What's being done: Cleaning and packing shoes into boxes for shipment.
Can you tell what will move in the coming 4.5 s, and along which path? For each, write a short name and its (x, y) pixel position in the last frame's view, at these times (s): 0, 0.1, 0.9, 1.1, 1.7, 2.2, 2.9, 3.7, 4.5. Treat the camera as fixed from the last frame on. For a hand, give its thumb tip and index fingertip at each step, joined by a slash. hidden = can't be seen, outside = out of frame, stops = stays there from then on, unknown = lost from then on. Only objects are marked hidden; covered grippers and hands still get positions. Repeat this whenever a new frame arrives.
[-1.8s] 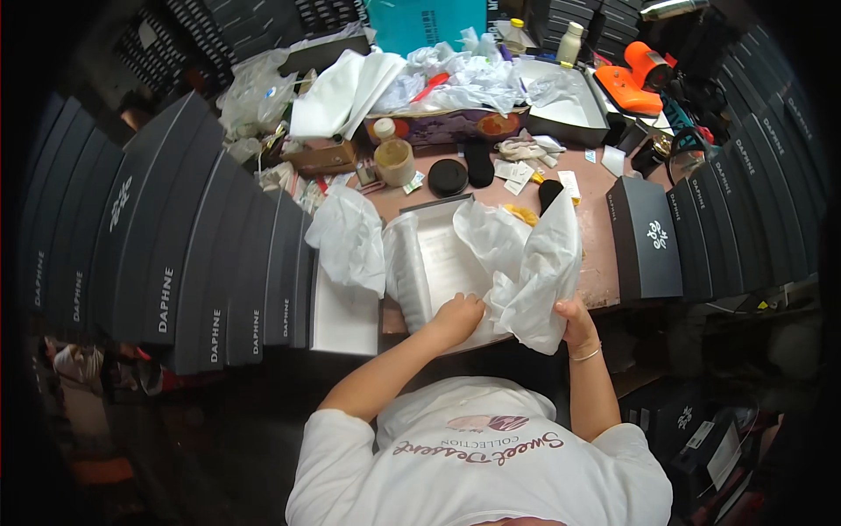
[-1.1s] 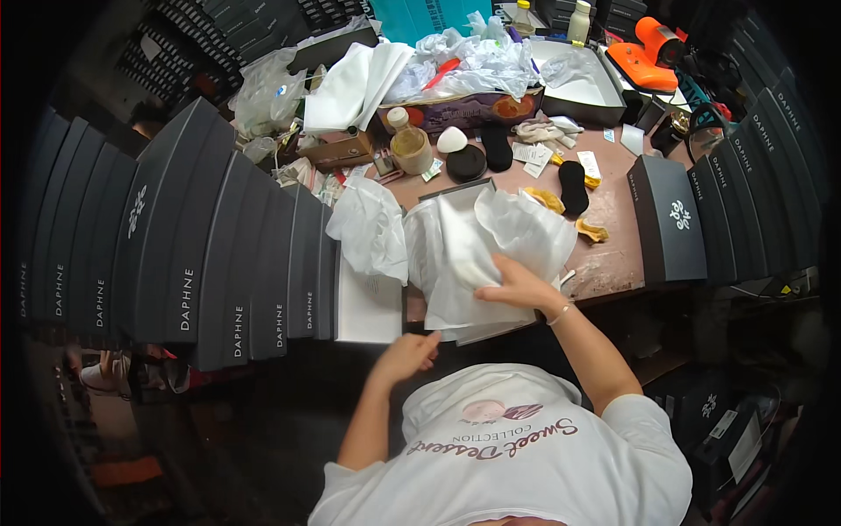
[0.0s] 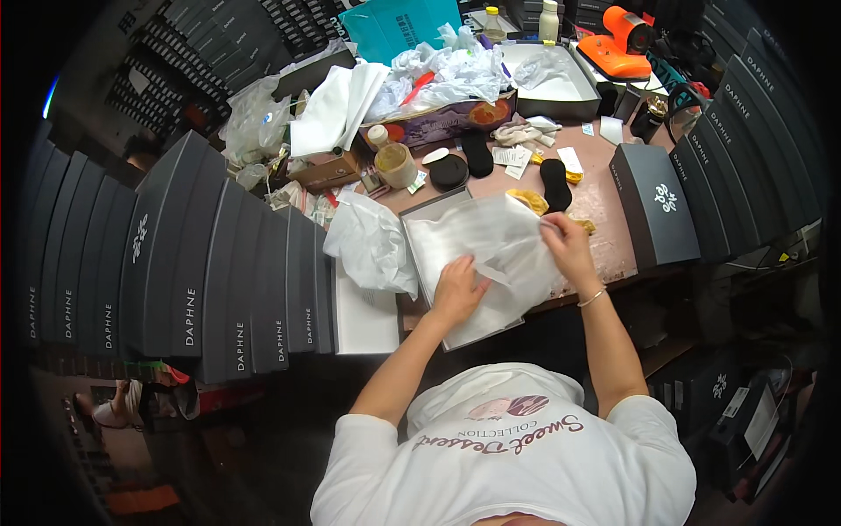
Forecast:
white high-heeled shoe: hidden hidden hidden hidden hidden (533, 278) (447, 267) (446, 268) hidden
white high-heeled shoe: hidden hidden (529, 226) (529, 226) (529, 226) hidden hidden hidden (505, 221)
white fabric shoe bag: hidden hidden hidden hidden hidden (533, 291) (452, 269) (449, 274) hidden
white foam wrapping sheet: (486, 256) (492, 259) (414, 298) (404, 304) (397, 308) (453, 248) (439, 262) (432, 269) (467, 268)
left hand: (489, 285)/(476, 260) (480, 278)/(468, 250) (375, 331)/(377, 312) (377, 342)/(375, 322) (378, 342)/(376, 323) (503, 301)/(474, 250) (369, 333)/(376, 322) (354, 306)/(367, 292) (499, 305)/(478, 289)
right hand: (533, 235)/(532, 228) (540, 239)/(538, 235) (453, 229)/(448, 221) (449, 238)/(444, 229) (455, 244)/(456, 233) (536, 289)/(532, 278) (458, 298)/(460, 283) (459, 297)/(470, 286) (483, 239)/(476, 234)

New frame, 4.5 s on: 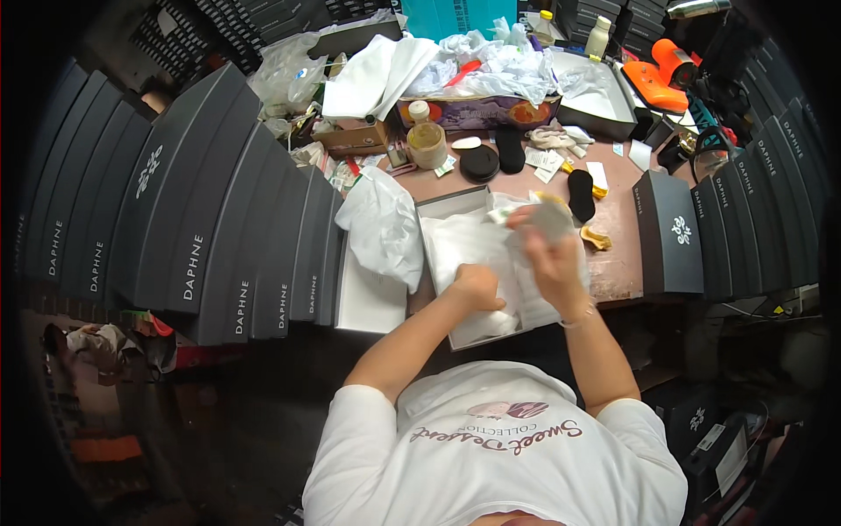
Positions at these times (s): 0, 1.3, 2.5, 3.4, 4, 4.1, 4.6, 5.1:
white high-heeled shoe: (541, 221) (466, 245) (560, 271) (469, 226) (404, 301) (433, 311) (459, 274) hidden
white fabric shoe bag: (382, 226) (382, 226) (471, 177) (467, 254) (395, 305) (434, 311) (459, 273) hidden
white foam wrapping sheet: (489, 260) (545, 269) (545, 269) (545, 269) (545, 269) (545, 269) (545, 269) (471, 261)
gray shoebox lid: (372, 283) (372, 283) (372, 283) (372, 283) (372, 283) (372, 283) (372, 283) (376, 266)
left hand: (508, 303)/(487, 283) (452, 259)/(473, 246) (453, 216)/(445, 211) (500, 359)/(530, 332) (354, 321)/(336, 286) (378, 297)/(376, 259) (486, 258)/(455, 236) (412, 299)/(395, 290)
right hand: (519, 235)/(511, 228) (494, 330)/(494, 272) (611, 294)/(568, 282) (446, 268)/(444, 239) (505, 324)/(490, 287) (491, 347)/(481, 294) (509, 345)/(503, 336) (455, 305)/(452, 256)

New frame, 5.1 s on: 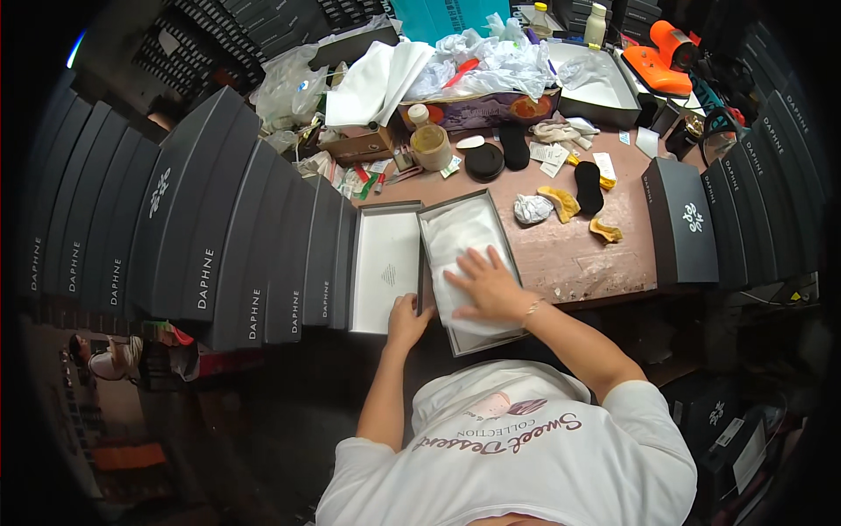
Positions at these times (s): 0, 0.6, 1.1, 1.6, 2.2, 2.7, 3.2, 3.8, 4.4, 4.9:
gray shoebox base: (474, 271) (487, 275) (461, 273) (608, 226) (681, 234) (652, 268) (632, 246) stops
gray shoebox lid: (388, 268) (492, 261) (462, 273) (621, 219) (686, 209) (652, 234) (637, 239) stops
gray shoebox base: hidden hidden hidden hidden (196, 255) (196, 255) (196, 255) (213, 208) (462, 278) (471, 263)
gray shoebox lid: (180, 204) (180, 204) (180, 204) (180, 204) (180, 204) (180, 204) (180, 204) (182, 168) (468, 260) (471, 236)
left hand: (425, 300)/(409, 291) (440, 313)/(437, 299) (417, 302)/(418, 291) (544, 325)/(550, 280) (528, 323)/(521, 297) (540, 320)/(538, 301) (538, 320)/(536, 306) (527, 308)/(522, 291) (470, 277)/(434, 265) (436, 269)/(437, 253)
right hand: (466, 304)/(461, 256) (520, 266)/(520, 249) (483, 272)/(497, 263) (659, 238)/(639, 230) (701, 218)/(694, 222) (676, 249)/(662, 253) (483, 139)/(456, 88) (240, 180)/(184, 170) (545, 319)/(529, 290) (530, 235)/(517, 236)

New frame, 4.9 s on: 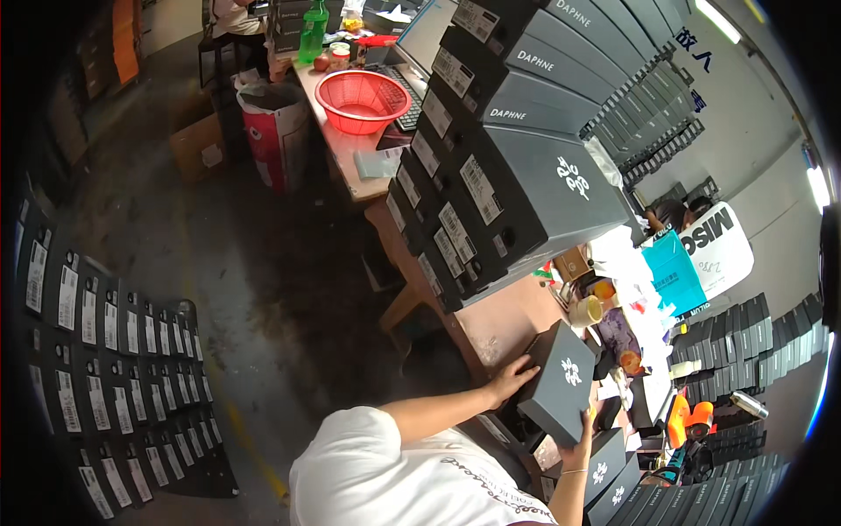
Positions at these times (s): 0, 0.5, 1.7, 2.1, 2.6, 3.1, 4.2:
gray shoebox base: (549, 388) (533, 392) stops
gray shoebox lid: (566, 377) (517, 325) stops
black high-heeled shoe: hidden (554, 385) (543, 395) (566, 387) (538, 385) (550, 385) (535, 386)
left hand: (538, 367)/(533, 357) (501, 340)/(508, 308) (507, 410)/(510, 400) (530, 400)/(531, 391) (543, 383)/(539, 381) (543, 382)/(542, 395) (540, 378)/(533, 393)
right hand: (589, 413)/(576, 405) (495, 432)/(505, 416) (543, 402)/(547, 397) (558, 401)/(565, 393) (600, 399)/(602, 392) (560, 334)/(560, 330) (590, 427)/(591, 426)

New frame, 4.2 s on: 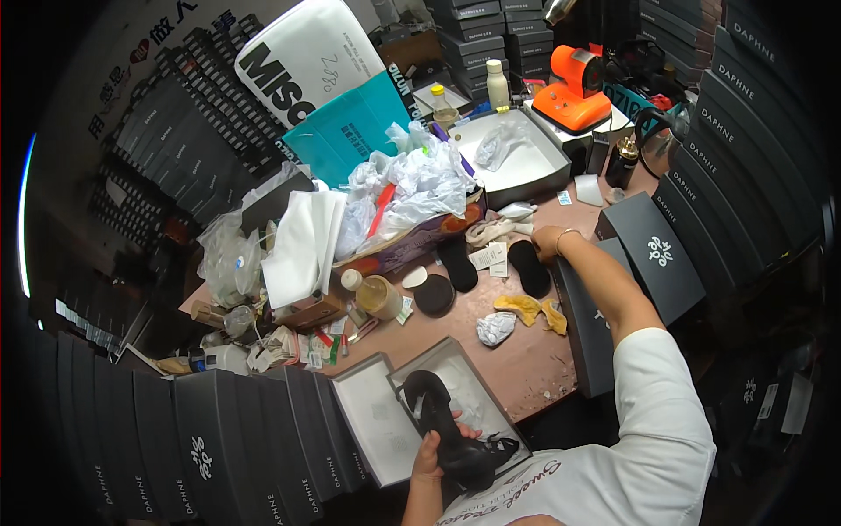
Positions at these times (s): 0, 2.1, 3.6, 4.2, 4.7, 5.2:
black high-heeled shoe: (444, 427) (451, 325) (427, 438) (420, 444) (411, 445) (412, 448)
yellow cleaning brush: hidden (596, 277) (491, 347) stops
off-white cloth glove: (499, 230) (499, 230) (488, 221) (300, 302) (307, 308) (306, 313)
left hand: (430, 433)/(458, 414) (450, 319)/(458, 313) (433, 436)/(441, 429) (439, 438)/(449, 428) (440, 441)/(452, 430) (442, 444)/(455, 433)
right hand: (545, 260)/(544, 255) (575, 279)/(565, 261) (502, 210)/(498, 209) (309, 290)/(305, 284) (314, 288)/(314, 288) (326, 319)/(322, 300)

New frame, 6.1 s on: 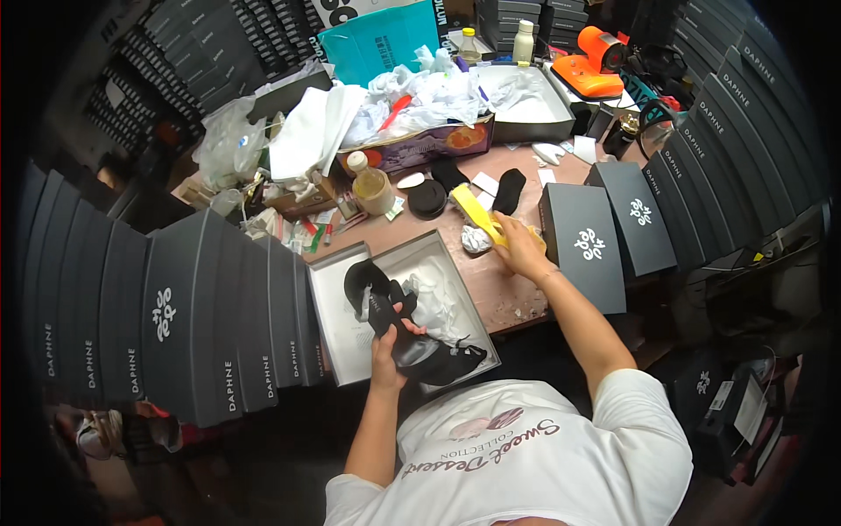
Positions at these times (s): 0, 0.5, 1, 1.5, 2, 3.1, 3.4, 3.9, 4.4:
black high-heeled shoe: (397, 326) (374, 303) (329, 315) (320, 325) (323, 334) (357, 326) (361, 325) (356, 325) (367, 325)
yellow cleaning brush: (489, 224) (504, 204) (471, 294) (430, 314) (439, 369) (490, 238) stops
white paper tags: (485, 188) (485, 188) (485, 188) (485, 188) (485, 188) (491, 205) (494, 208) (529, 162) (529, 187)
left hand: (391, 325)/(401, 307) (358, 299)/(370, 283) (309, 326)/(327, 297) (302, 331)/(338, 312) (300, 344)/(314, 316) (345, 325)/(355, 317) (350, 326)/(359, 316) (347, 326)/(358, 317) (355, 324)/(363, 316)
right hand: (499, 243)/(499, 213) (514, 229)/(514, 200) (497, 300)/(468, 295) (471, 295)/(447, 286) (459, 377)/(441, 348) (492, 218)/(490, 183) (499, 219)/(498, 199) (523, 153)/(526, 152) (545, 190)/(554, 179)

